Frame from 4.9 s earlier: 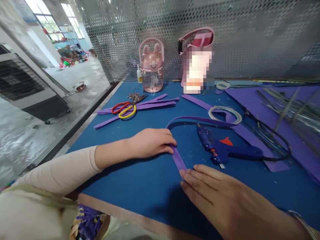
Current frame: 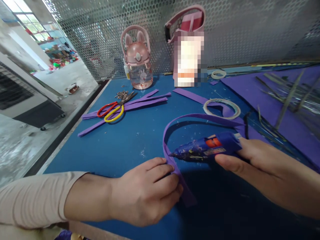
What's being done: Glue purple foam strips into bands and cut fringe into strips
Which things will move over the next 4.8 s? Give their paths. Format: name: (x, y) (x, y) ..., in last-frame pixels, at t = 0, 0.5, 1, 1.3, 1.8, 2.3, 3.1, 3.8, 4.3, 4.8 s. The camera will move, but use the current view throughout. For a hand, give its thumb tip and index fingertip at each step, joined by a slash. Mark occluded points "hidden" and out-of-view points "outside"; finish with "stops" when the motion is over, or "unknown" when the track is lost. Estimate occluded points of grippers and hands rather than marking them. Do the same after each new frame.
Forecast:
long purple foam strip: (167, 127) (168, 130) (165, 137) (164, 140) (165, 144) (159, 134) (170, 162) (168, 160) (171, 162) (172, 163)
blue hot glue gun: hidden (226, 143) (211, 155) (211, 155) (211, 155) (211, 155) (212, 149) (227, 145) (215, 159) (212, 156)
left hand: (177, 197)/(182, 189) (176, 201)/(183, 187) (177, 200)/(180, 195) (179, 178)/(187, 173) (170, 132)/(168, 105) (158, 120)/(166, 106) (164, 154)/(171, 161) (161, 154)/(168, 161) (163, 162)/(170, 163) (163, 156)/(170, 158)

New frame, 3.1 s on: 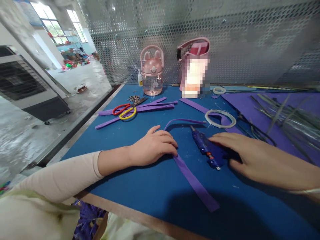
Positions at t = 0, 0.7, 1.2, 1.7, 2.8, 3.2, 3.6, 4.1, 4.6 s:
long purple foam strip: (175, 156) (175, 154) (177, 156) (178, 157) (173, 136) (185, 145) (185, 145) (183, 140) (165, 131)
blue hot glue gun: (211, 149) (223, 143) (214, 150) (211, 146) (202, 130) stops
left hand: (172, 149)/(176, 156) (170, 148)/(175, 155) (171, 154)/(175, 157) (172, 149)/(176, 153) (176, 156)/(179, 155) (197, 177)/(187, 162) (196, 161)/(185, 160) (192, 151)/(183, 158) (171, 139)/(166, 128)
right hand: (232, 150)/(209, 139) (228, 152)/(237, 164) (225, 157)/(226, 163) (216, 154)/(218, 157) (196, 174)/(197, 159) (196, 162)/(184, 163) (189, 169)/(179, 167) (188, 168)/(185, 178) (204, 175)/(206, 183)

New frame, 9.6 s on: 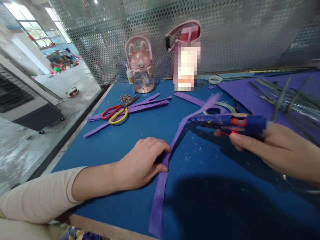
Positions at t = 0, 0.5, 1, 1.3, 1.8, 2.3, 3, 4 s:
long purple foam strip: (173, 143) (168, 144) (175, 141) (164, 139) (165, 130) (153, 132) (148, 112) (165, 143)
blue hot glue gun: hidden (219, 121) (228, 129) stops
left hand: (170, 166)/(170, 152) (169, 153)/(168, 144) (175, 159)/(169, 134) (166, 161)/(171, 134) (136, 113)/(142, 104) (173, 146)/(171, 140) (158, 119)/(153, 128) (168, 127)/(160, 121)

